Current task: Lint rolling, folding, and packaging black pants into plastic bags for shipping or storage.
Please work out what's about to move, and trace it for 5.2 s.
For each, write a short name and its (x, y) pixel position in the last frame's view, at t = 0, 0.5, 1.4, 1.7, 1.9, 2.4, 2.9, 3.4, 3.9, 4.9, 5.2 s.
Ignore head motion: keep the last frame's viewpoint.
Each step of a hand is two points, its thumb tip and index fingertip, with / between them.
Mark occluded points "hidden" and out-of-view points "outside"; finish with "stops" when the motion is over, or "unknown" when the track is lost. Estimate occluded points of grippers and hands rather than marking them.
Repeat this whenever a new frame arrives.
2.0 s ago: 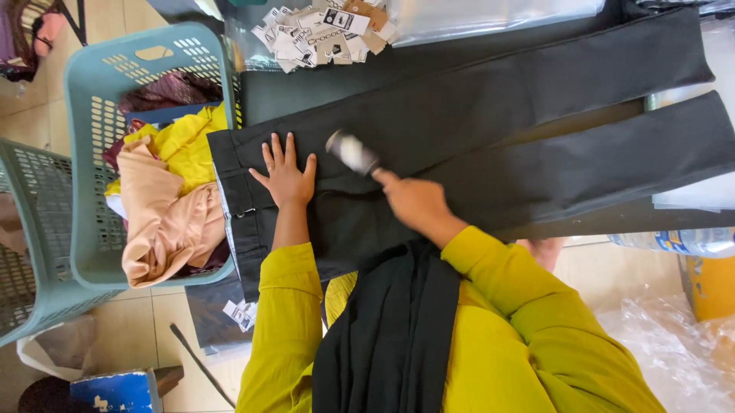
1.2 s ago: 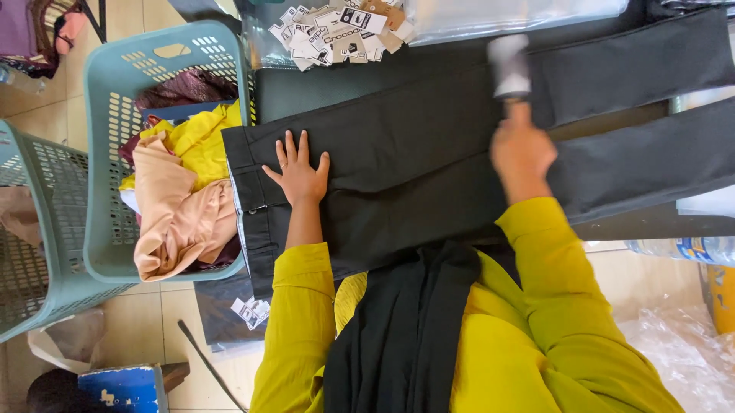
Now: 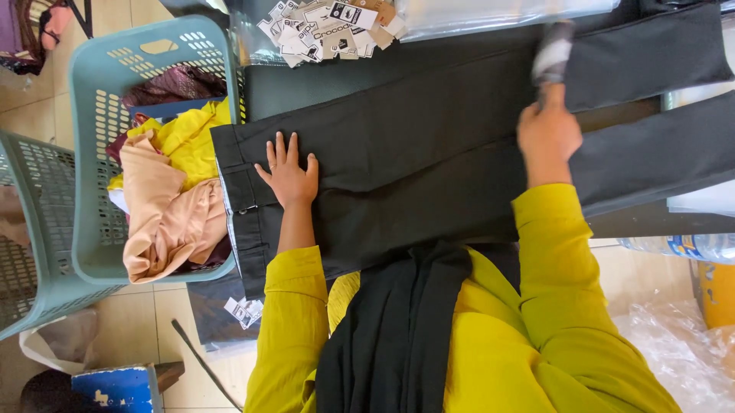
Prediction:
lint roller: (552, 57) (468, 73) (503, 64) (421, 95) (579, 52) (502, 74) (449, 149) (445, 169) (392, 200) (560, 107) (479, 135)
left hand: (309, 154)/(294, 134) (308, 155)/(295, 134) (309, 155)/(295, 134) (307, 157)/(294, 136) (308, 153)/(295, 134) (306, 156)/(294, 136) (356, 163)/(337, 139) (401, 216)/(383, 181) (355, 192)/(354, 193) (349, 189)/(362, 173) (347, 186)/(359, 169)
right hand: (524, 108)/(535, 95) (485, 122)/(494, 119) (493, 122)/(505, 111) (442, 140)/(445, 137) (547, 104)/(560, 91) (507, 131)/(515, 120) (481, 194)/(486, 191) (482, 208)/(475, 190) (442, 226)/(439, 213) (536, 170)/(547, 153) (496, 188)/(504, 178)

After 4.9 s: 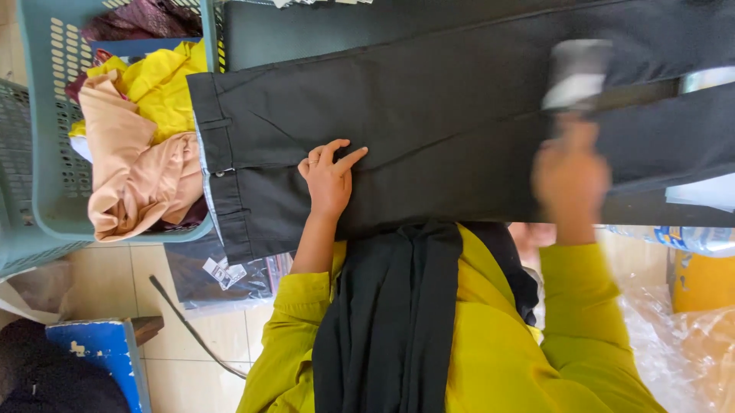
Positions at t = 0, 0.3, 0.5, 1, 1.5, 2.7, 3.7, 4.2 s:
lint roller: (575, 83) (483, 107) (635, 86) (565, 85) (374, 168) (325, 108) outside outside
black pants: (442, 126) (442, 126) (442, 126) (442, 126) (442, 126) (442, 126) (460, 126) (469, 109)
left hand: (339, 158)/(353, 141) (336, 154)/(350, 137) (336, 155)/(352, 175) (327, 164)/(334, 160) (313, 162)/(314, 149) (317, 163)/(319, 148) (291, 86)/(268, 60) (245, 37)/(227, 46)
right hand: (539, 152)/(553, 134) (495, 167)/(504, 157) (590, 142)/(607, 126) (546, 153)/(556, 140) (420, 202)/(414, 183) (366, 149)/(372, 134) (693, 69)/(717, 51) (728, 10)/(730, 3)

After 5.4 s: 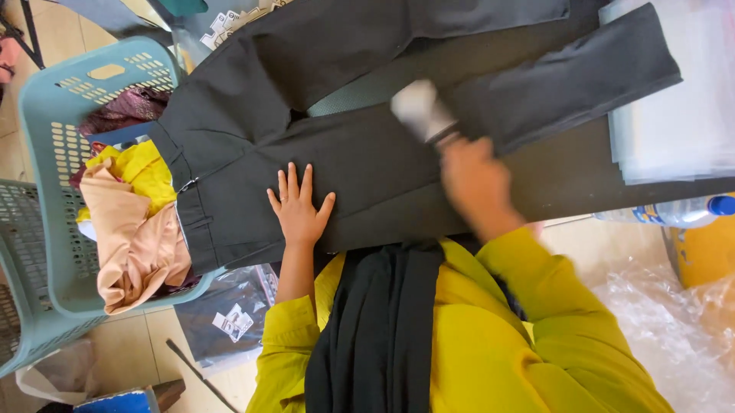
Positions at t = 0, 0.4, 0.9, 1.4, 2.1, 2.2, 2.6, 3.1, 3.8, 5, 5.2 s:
lint roller: (425, 115) (346, 165) (417, 107) (512, 82) (382, 140) (344, 189) (532, 79) (599, 124) (586, 120) (604, 110) (390, 197)
left hand: (333, 193)/(309, 166) (329, 194)/(296, 167) (308, 194)/(280, 173) (306, 195)/(287, 172) (304, 199)/(292, 179) (305, 197)/(290, 177) (314, 192)/(289, 172) stops
right hand: (453, 155)/(464, 150) (389, 196)/(392, 186) (423, 167)/(435, 151) (480, 134)/(486, 136) (409, 187)/(418, 189) (383, 211)/(388, 206) (507, 126)/(515, 124) (562, 170)/(569, 164) (559, 170)/(563, 160) (577, 158)/(590, 171) (439, 225)/(447, 223)

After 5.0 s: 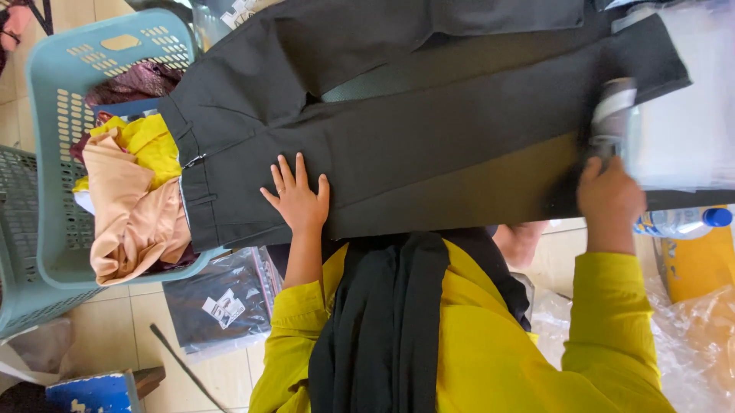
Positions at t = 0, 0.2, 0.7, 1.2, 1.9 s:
lint roller: (612, 115) (398, 184) (479, 130) (616, 105) (645, 88)
left hand: (320, 174)/(298, 153) (319, 176)/(298, 155) (319, 177)/(299, 155) (299, 207)/(276, 186) (244, 231)/(203, 231)
right hand: (583, 160)/(594, 174) (445, 215)/(452, 214) (494, 191)/(504, 193) (589, 149)/(603, 167) (610, 151)/(621, 162)

